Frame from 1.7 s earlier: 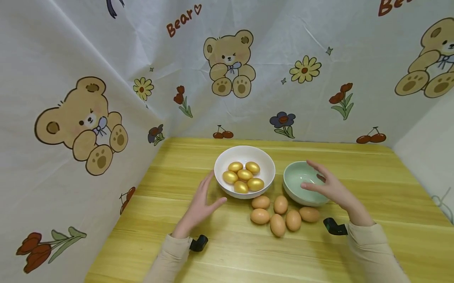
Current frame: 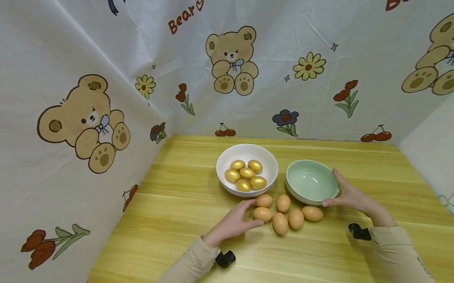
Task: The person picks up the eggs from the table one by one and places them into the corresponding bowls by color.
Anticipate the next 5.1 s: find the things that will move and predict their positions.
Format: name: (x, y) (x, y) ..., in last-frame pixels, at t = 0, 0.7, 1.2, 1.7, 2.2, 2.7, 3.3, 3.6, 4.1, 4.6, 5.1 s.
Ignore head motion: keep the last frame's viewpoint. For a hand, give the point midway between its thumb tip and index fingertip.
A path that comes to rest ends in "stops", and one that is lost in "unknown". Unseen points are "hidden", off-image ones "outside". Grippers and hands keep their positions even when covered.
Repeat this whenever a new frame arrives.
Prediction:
brown egg: (262, 215) (264, 215) (264, 216) (263, 217) (262, 213) (271, 206) (283, 186) (291, 181) (299, 174) (304, 173) (307, 181)
left hand: (263, 211) (265, 216) (266, 217) (265, 218) (265, 214) (273, 207) (286, 187) (294, 180) (303, 173) (310, 174) (308, 182)

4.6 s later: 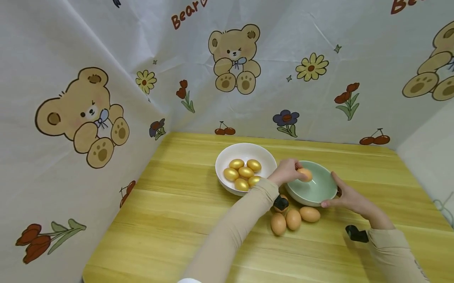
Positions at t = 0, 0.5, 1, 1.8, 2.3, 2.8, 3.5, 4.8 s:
brown egg: (304, 175) (307, 182) (307, 185) stops
left hand: (309, 175) (308, 183) (309, 186) (313, 182) (305, 187) (283, 200) (256, 206) (263, 203)

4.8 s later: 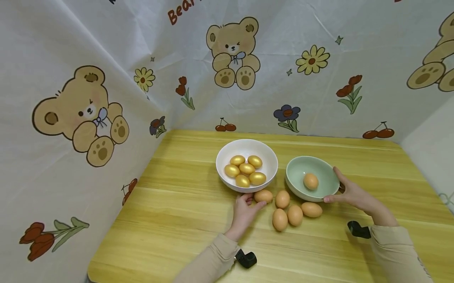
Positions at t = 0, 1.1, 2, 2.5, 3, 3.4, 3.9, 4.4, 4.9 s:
brown egg: (263, 197) (261, 204) (275, 199) (286, 177) (295, 173) (298, 172) (303, 175) (306, 179) (306, 182)
left hand: (264, 199) (261, 204) (275, 199) (288, 174) (299, 168) (303, 167) (308, 170) (308, 178) (308, 183)

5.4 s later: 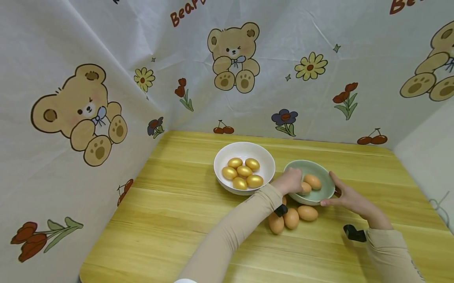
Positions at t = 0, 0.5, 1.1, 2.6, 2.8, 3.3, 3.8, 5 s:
left hand: (306, 187) (310, 184) (308, 183) (282, 219) (282, 221) (283, 226) stops

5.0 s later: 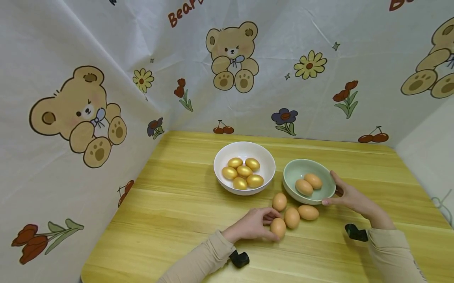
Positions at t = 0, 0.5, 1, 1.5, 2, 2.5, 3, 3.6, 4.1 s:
brown egg: (278, 229) (280, 214) (288, 189) (294, 176) (297, 174) (302, 173) (303, 173) (304, 175) (303, 182)
left hand: (284, 229) (285, 214) (293, 188) (301, 175) (304, 173) (309, 172) (309, 171) (309, 175) (306, 180)

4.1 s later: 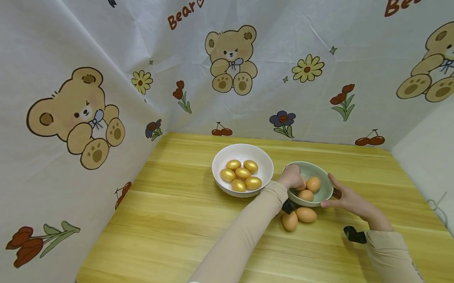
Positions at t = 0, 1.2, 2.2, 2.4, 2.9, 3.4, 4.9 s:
left hand: (304, 182) (307, 174) (292, 196) (289, 201) (286, 204) (286, 202) (291, 201)

